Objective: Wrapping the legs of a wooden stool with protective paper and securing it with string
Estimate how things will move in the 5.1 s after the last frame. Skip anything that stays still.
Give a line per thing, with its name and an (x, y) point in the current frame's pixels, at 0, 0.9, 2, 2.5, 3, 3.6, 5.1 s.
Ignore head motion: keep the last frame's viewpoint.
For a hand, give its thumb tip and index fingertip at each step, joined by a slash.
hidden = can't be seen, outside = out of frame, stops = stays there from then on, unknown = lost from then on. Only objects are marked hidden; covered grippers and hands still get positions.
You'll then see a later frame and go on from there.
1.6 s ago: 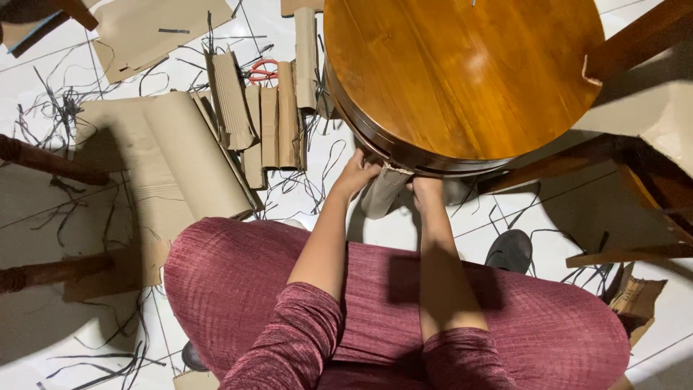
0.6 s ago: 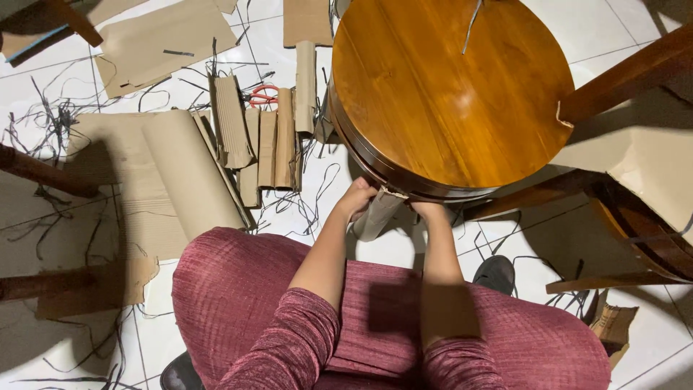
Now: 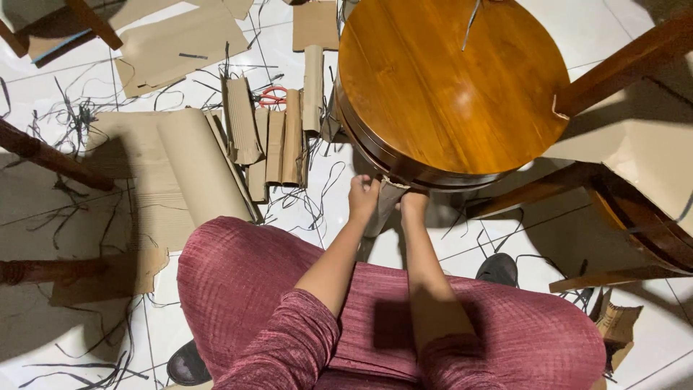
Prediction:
black plastic string: (383, 184) (383, 214) (377, 241) (386, 231) (383, 223) (380, 232) (379, 215)
left hand: (377, 181)/(368, 180) (379, 217)/(381, 218) (375, 237)/(376, 240) (381, 234)/(381, 232) (383, 231)/(377, 216) (384, 232)/(381, 227) (350, 207)/(345, 205)
right hand: (404, 191)/(406, 189) (393, 219)/(389, 220) (384, 244)/(380, 244) (393, 232)/(391, 226) (384, 222)/(394, 215) (383, 227)/(399, 229) (418, 211)/(408, 215)

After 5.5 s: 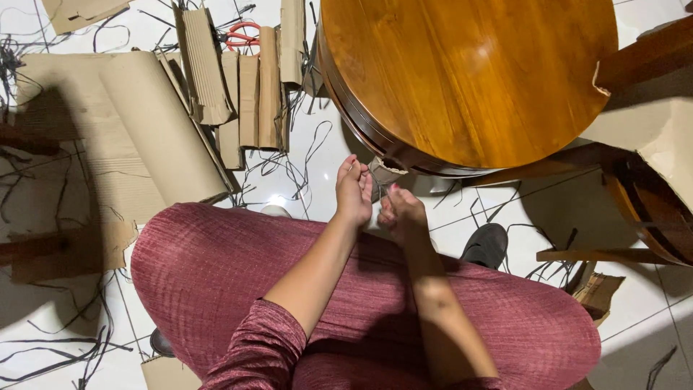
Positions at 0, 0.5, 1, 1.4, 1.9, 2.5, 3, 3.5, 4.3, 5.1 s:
black plastic string: (379, 184) (376, 186) (392, 187) (406, 194) (411, 187) (396, 201) (405, 203) (404, 204) (402, 195) (399, 197)
left hand: (355, 160)/(353, 156) (355, 163)/(352, 156) (368, 177)/(371, 168) (402, 190)/(403, 189) (401, 181)/(398, 176) (395, 191)/(393, 184) (395, 195)/(391, 191) (395, 198)/(393, 192) (390, 197)/(392, 193) (391, 193)/(390, 191)
right hand: (397, 181)/(390, 195) (384, 190)/(388, 203) (416, 182)/(422, 190) (422, 181)/(428, 191) (421, 194)/(415, 197) (387, 212)/(387, 219) (400, 204)/(401, 202) (404, 199)/(407, 190) (403, 194)/(407, 187) (397, 207)/(400, 195)

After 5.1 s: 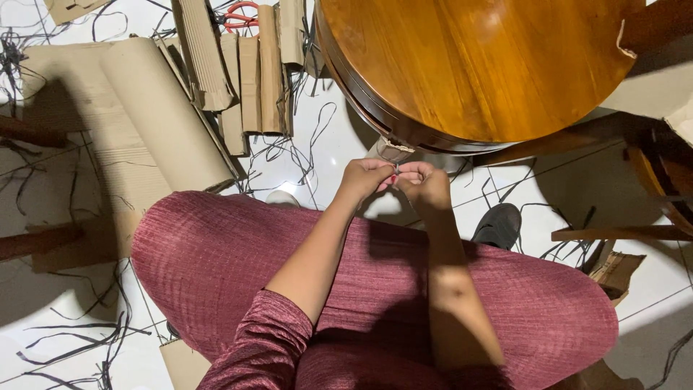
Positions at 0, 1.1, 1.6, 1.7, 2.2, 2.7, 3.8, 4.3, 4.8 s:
black plastic string: (395, 169) (394, 164) (411, 125) stops
black plastic string: hidden hidden hidden hidden (299, 155) (298, 150) (368, 170) (396, 137) (412, 117)
left hand: (391, 170)/(390, 168) (380, 168)/(379, 167) (357, 188)/(348, 181) (354, 186)/(344, 179) (330, 176)/(319, 168) (323, 156)/(314, 142) (364, 177)/(371, 170) (361, 122)/(355, 115) (372, 96)/(368, 91)
right hand: (397, 183)/(400, 171) (414, 183)/(413, 186) (364, 225)/(368, 220) (365, 231)/(369, 226) (357, 234)/(361, 226) (359, 230)/(362, 226) (364, 186)/(367, 165) (428, 151)/(420, 150) (456, 135)/(453, 131)

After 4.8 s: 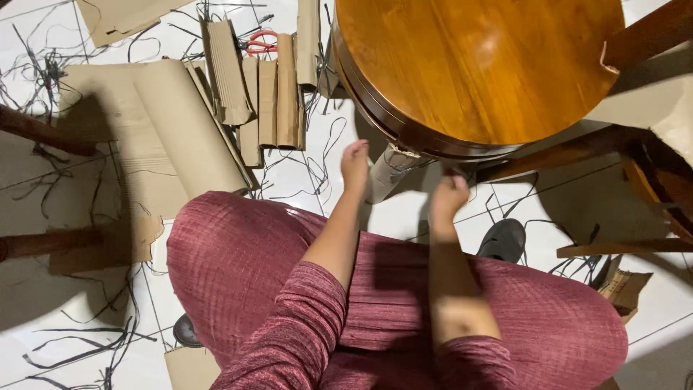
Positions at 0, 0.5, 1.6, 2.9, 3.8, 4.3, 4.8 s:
black plastic string: (403, 165) (383, 194) (384, 196) (377, 210) (390, 199) (388, 203) (387, 208)
left hand: (366, 147)/(362, 142) (376, 168)/(382, 168) (375, 175)/(375, 170) (383, 202)/(380, 200) (384, 198)/(384, 195) (386, 208)/(384, 206) (388, 212)/(382, 211)
right hand: (444, 181)/(441, 177) (401, 187)/(397, 187) (404, 201)/(400, 198) (378, 239)/(375, 235) (394, 199)/(398, 198) (394, 202)/(392, 199) (391, 203)/(387, 208)

